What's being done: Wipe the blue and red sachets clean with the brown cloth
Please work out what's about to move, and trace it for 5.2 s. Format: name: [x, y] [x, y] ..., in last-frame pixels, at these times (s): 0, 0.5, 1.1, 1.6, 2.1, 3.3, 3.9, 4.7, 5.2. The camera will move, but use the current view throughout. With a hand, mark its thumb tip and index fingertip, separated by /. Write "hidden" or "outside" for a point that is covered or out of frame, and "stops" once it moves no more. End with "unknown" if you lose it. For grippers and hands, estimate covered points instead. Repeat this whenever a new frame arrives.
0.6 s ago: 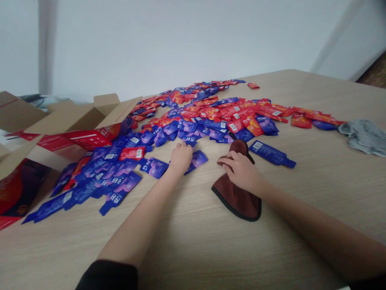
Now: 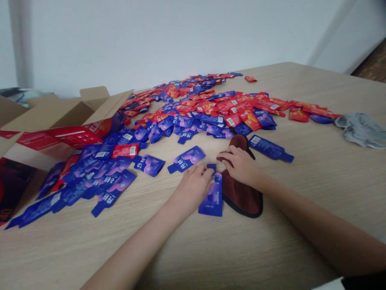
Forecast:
brown cloth: [242, 185] [243, 183] [201, 214] [230, 211] [211, 223] [222, 216] [210, 218] [208, 216] [225, 204]
blue sachet: [212, 194] [196, 189] [189, 203] [197, 196] [188, 193] [194, 193] [190, 200] [188, 200] [196, 189]
left hand: [212, 181]/[214, 175] [186, 203]/[183, 190] [187, 224]/[189, 199] [190, 222]/[190, 197] [191, 222]/[188, 203] [191, 230]/[192, 203] [185, 232]/[193, 204] [185, 231]/[191, 203] [191, 228]/[192, 202]
right hand: [225, 160]/[219, 158] [227, 159]/[220, 157] [186, 193]/[179, 190] [215, 182]/[209, 182] [192, 204]/[184, 201] [207, 190]/[199, 186] [194, 200]/[184, 192] [193, 198]/[182, 192] [213, 175]/[207, 173]

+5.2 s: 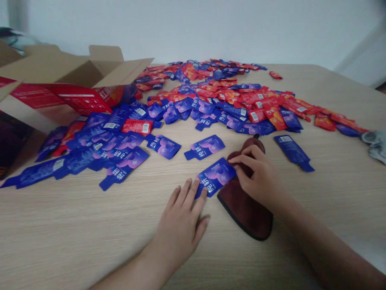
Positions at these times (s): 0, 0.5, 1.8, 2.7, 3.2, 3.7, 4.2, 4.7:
brown cloth: [249, 198] [250, 205] [252, 208] [257, 201] [253, 198] [242, 202] [234, 206] [257, 204]
blue sachet: [213, 178] [213, 178] [215, 177] [217, 177] [216, 177] [212, 179] [206, 182] [219, 179]
right hand: [237, 167]/[229, 163] [238, 175]/[228, 171] [237, 177]/[232, 180] [241, 172]/[232, 171] [237, 165]/[231, 162] [223, 175]/[215, 173] [215, 182]/[207, 180] [238, 170]/[231, 171]

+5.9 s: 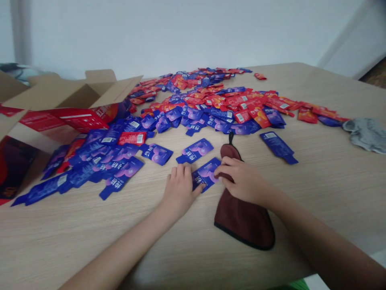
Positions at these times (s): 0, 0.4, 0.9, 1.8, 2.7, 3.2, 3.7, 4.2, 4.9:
brown cloth: [242, 206] [238, 194] [243, 206] [221, 208] [247, 211] [239, 214] [258, 210] [258, 209] [248, 203]
blue sachet: [206, 175] [214, 171] [210, 180] [203, 192] [212, 185] [205, 186] [215, 185] stops
left hand: [202, 182]/[194, 170] [196, 181]/[205, 178] [197, 205]/[202, 189] [198, 210]/[203, 193] [204, 216]/[212, 197] [205, 215]/[212, 196] [205, 215]/[212, 197] [206, 215]/[211, 197] [206, 216]/[210, 195]
right hand: [222, 176]/[215, 179] [228, 165]/[219, 162] [223, 174]/[216, 174] [200, 183]/[198, 183] [225, 182]/[222, 184] [214, 192]/[213, 196] [231, 181]/[228, 186] [236, 177]/[231, 179] [232, 176]/[227, 177]

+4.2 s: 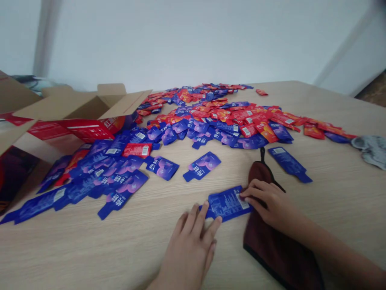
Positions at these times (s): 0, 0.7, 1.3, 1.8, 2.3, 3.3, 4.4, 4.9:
brown cloth: [276, 235] [264, 227] [247, 223] [247, 226] [283, 231] [234, 227] [265, 240] [233, 218]
blue sachet: [227, 204] [224, 205] [216, 205] [216, 204] [226, 202] [196, 201] hidden hidden
blue sachet: [203, 166] [203, 166] [203, 166] [203, 166] [203, 166] [203, 166] [206, 165] [207, 189]
left hand: [217, 240]/[222, 218] [217, 242]/[220, 216] [214, 241]/[220, 216] [213, 239]/[220, 216] [217, 240]/[220, 216] [193, 211]/[188, 194] [211, 191]/[211, 175] [197, 216]/[210, 199]
right hand: [248, 196]/[241, 197] [243, 194]/[237, 195] [229, 207]/[223, 210] [229, 207]/[224, 210] [252, 198]/[248, 204] [205, 195]/[201, 195] [240, 198]/[233, 197] [214, 181]/[209, 177]

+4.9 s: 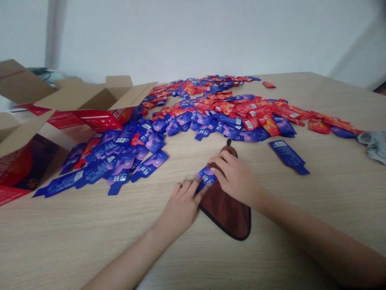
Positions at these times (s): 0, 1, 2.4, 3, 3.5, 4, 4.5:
brown cloth: [228, 201] [247, 197] [236, 209] [224, 201] [256, 201] [226, 201] [260, 202]
blue sachet: [206, 177] [214, 179] [206, 180] [205, 184] [217, 179] [204, 184] [216, 179]
right hand: [213, 169]/[209, 166] [229, 172]/[225, 174] [213, 185]/[211, 189] [208, 177]/[202, 176] [238, 174]/[232, 173] [207, 179]/[202, 177] [240, 175]/[235, 175]

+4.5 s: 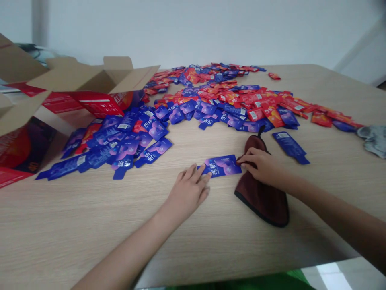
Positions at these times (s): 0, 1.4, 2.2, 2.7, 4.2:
brown cloth: [262, 188] [271, 192] [259, 184] [236, 187] [255, 184]
blue sachet: [220, 167] [221, 165] [220, 166] [212, 166] [222, 161]
left hand: [207, 190]/[211, 176] [203, 189]/[210, 176] [203, 189]/[210, 177] [203, 188]/[211, 175] [211, 168]/[210, 158]
right hand: [244, 163]/[238, 164] [251, 165]/[246, 169] [247, 162]/[237, 158] [224, 168]/[214, 164] [244, 161]/[234, 155]

